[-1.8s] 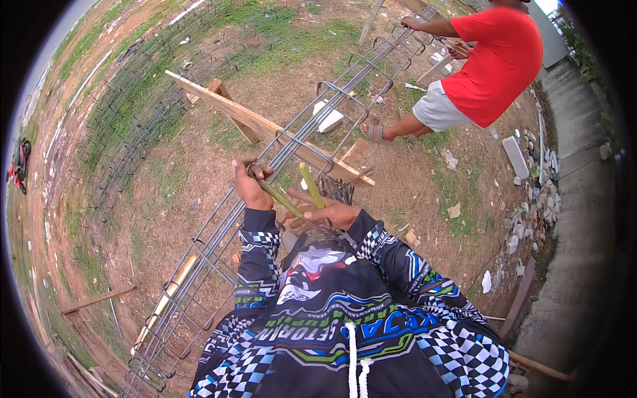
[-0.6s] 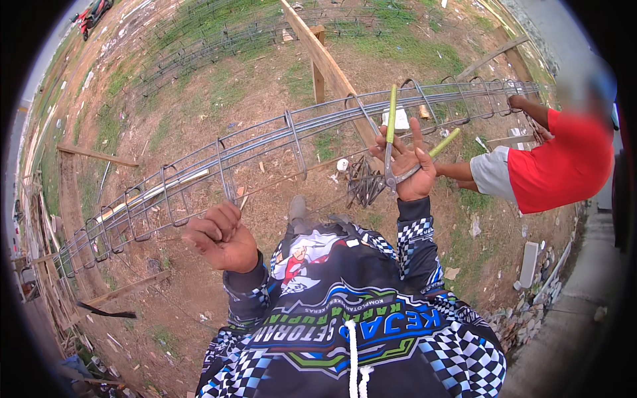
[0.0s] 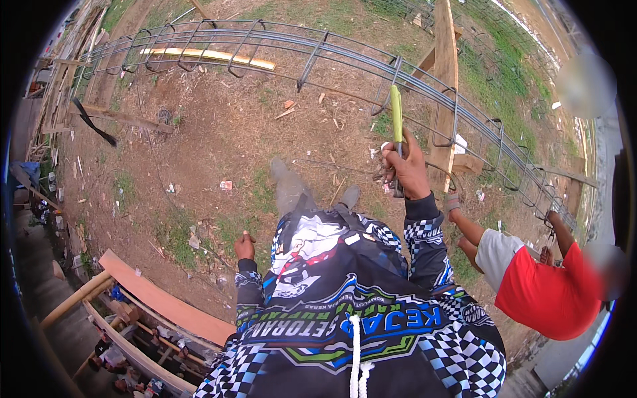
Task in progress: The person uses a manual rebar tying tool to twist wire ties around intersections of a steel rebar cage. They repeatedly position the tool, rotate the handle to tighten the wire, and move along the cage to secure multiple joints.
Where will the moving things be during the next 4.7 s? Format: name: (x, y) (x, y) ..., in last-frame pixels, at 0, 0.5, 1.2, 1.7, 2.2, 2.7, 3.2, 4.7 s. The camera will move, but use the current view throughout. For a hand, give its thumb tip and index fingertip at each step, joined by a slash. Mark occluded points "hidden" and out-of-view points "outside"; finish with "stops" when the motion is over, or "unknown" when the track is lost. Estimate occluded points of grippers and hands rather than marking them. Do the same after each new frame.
green-handled tying pliers: (398, 142) (343, 118) (337, 44) (234, 29) (224, 36) stops
thin steel tie wire: hidden hidden hidden hidden (145, 49) (313, 56) (327, 49) (330, 64)
left hand: (246, 231)/(252, 242) (239, 259)/(238, 256) (218, 146)/(221, 159) (168, 171)/(175, 170) (124, 36)/(134, 28) (281, 54)/(292, 44) (317, 37)/(318, 39) (310, 76)/(311, 62)
right hand: (387, 151)/(394, 133) (341, 116)/(345, 117) (338, 50)/(345, 45) (235, 51)/(239, 32) (159, 67)/(170, 47) (333, 59)/(334, 62) (336, 64)/(340, 71) (342, 69)/(348, 76)

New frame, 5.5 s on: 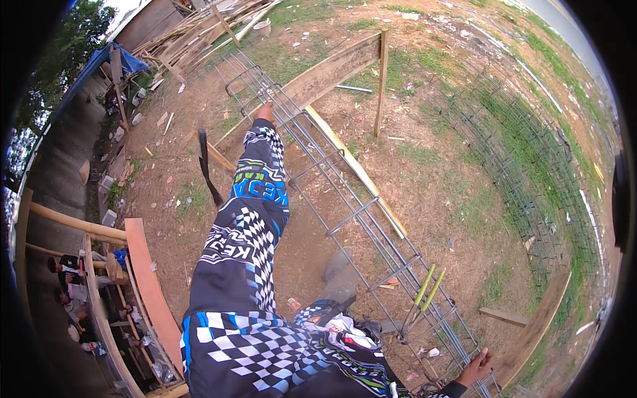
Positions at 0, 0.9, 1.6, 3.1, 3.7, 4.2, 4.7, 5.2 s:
thin steel tie wire: hidden hidden (463, 311) (472, 325) (475, 326) (471, 331) (467, 326) (467, 326)
left hand: (269, 100)/(266, 111) (262, 113)/(267, 117) (451, 209)/(452, 205) (470, 324)/(470, 320) (471, 328)/(470, 324) (472, 325)/(470, 320) stops
right hand: (485, 350)/(479, 355) (460, 325)/(457, 329) (452, 381)/(452, 381) (474, 327)/(480, 326) (483, 325)/(485, 327) (471, 342)/(473, 340) (461, 338)/(462, 337) (459, 336)/(460, 335)

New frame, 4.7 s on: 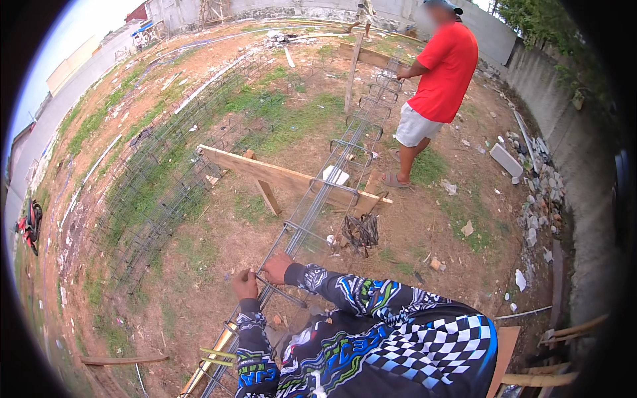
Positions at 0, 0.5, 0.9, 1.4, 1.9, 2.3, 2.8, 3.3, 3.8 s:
green-handled tying pliers: (224, 359) (224, 359) (224, 359) (224, 359) (224, 359) (224, 359) (224, 359) (234, 357) (294, 301)
thin steel tie wire: (258, 273) (257, 274) (255, 272) (244, 270) (250, 266) (243, 268) (256, 274) (216, 315) (224, 282)
left hand: (251, 271)/(250, 271) (252, 271)/(250, 270) (255, 271)/(252, 270) (256, 272)/(253, 274) (246, 265)/(250, 272) (249, 266)/(252, 265) (248, 264)/(254, 268) (208, 310)/(211, 308) (221, 272)/(222, 270)
right hand: (269, 276)/(270, 272) (269, 279)/(269, 276) (264, 273)/(268, 268) (239, 265)/(238, 261) (268, 266)/(268, 260) (247, 270)/(251, 267) (274, 302)/(276, 297) (251, 364)/(233, 350) (305, 305)/(297, 291)

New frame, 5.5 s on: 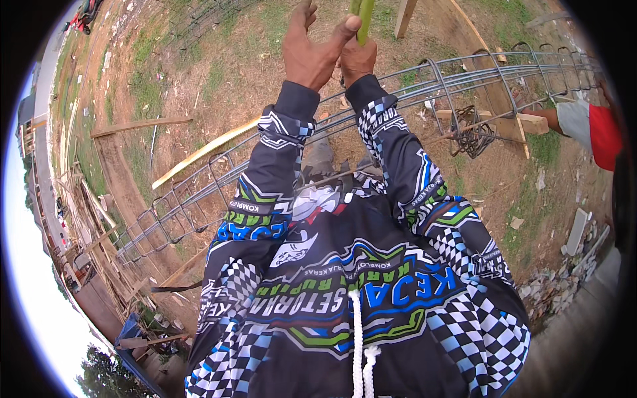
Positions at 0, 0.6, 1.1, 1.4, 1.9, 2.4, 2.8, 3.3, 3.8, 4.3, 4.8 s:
green-handled tying pliers: (359, 35) hidden hidden hidden (318, 59) (348, 64) (319, 49) (330, 44) (316, 45) (335, 13) (336, 34)
left hand: (346, 34)/(314, 14) (409, 144)/(395, 131) outside (362, 37)/(346, 51) (328, 15)/(325, 36) (376, 31)/(356, 46) outside/(309, 14) outside/(325, 15) outside/(314, 12) outside/(344, 8) outside/(341, 12)
right hand: (344, 23)/(339, 35) (339, 118)/(333, 106) (301, 33)/(316, 20) (313, 68)/(317, 62) (302, 73)/(304, 62) (304, 68)/(309, 57) (295, 65)/(306, 56) (297, 60)/(307, 52) (291, 52)/(303, 47) (302, 55)/(311, 38) (307, 52)/(312, 36)

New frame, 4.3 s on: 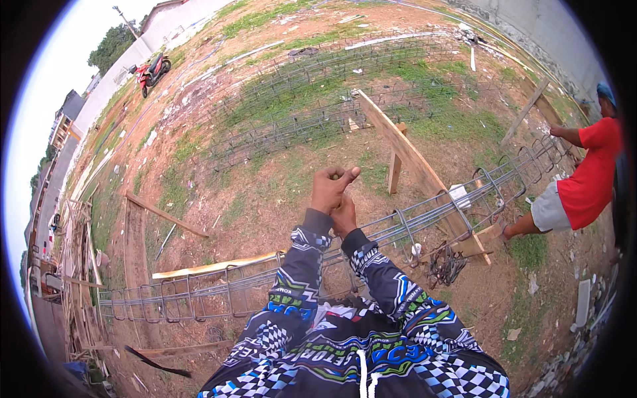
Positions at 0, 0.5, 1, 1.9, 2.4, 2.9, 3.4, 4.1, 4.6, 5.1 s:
green-handled tying pliers: (336, 181) (332, 197) (327, 215) (434, 276) (514, 267) (510, 253) (477, 262) stops
thin steel tie wire: hidden hidden hidden (327, 249) (313, 270) (333, 273) (360, 260) (391, 249) (395, 238) (400, 223)
left hand: (349, 172)/(343, 177) (347, 171)/(341, 179) (353, 183)/(355, 193) (325, 246)/(329, 250) (310, 267)/(313, 270) (331, 272)/(334, 275) (360, 258)/(363, 261) (388, 238)/(393, 234) (374, 220)/(371, 231) (390, 212)/(385, 221)
right hand: (313, 209)/(320, 197) (316, 207)/(321, 195) (319, 218)/(322, 209) (448, 268)/(450, 260) (506, 270)/(507, 266) (507, 261)/(507, 255) (486, 257)/(486, 245) (393, 254)/(390, 261) (417, 251)/(420, 254) (407, 232)/(411, 233)

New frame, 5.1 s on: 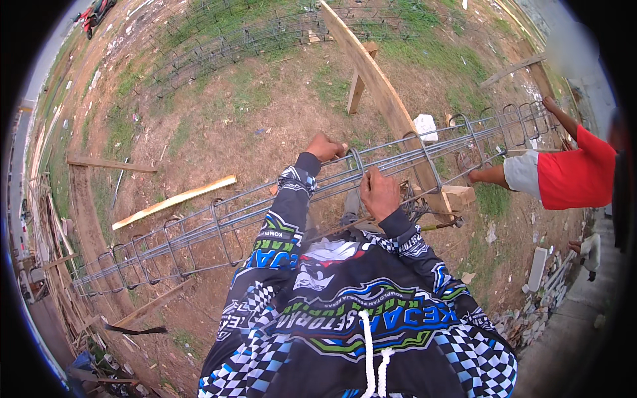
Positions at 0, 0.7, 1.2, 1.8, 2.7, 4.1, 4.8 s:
thin steel tie wire: (356, 162) (357, 146) (346, 151) (355, 141) (342, 143) stops
left hand: (345, 147)/(339, 155) (350, 143)/(350, 141) (344, 150)/(344, 144) (346, 149)/(345, 146) (340, 144)/(330, 142) (347, 140)/(338, 140) (350, 148)/(345, 144)
right hand: (364, 177)/(370, 178) (365, 159)/(369, 154) (359, 161)/(362, 160) (371, 142)/(372, 136) (350, 151)/(349, 150) (359, 157)/(361, 156) (347, 138)/(344, 133)

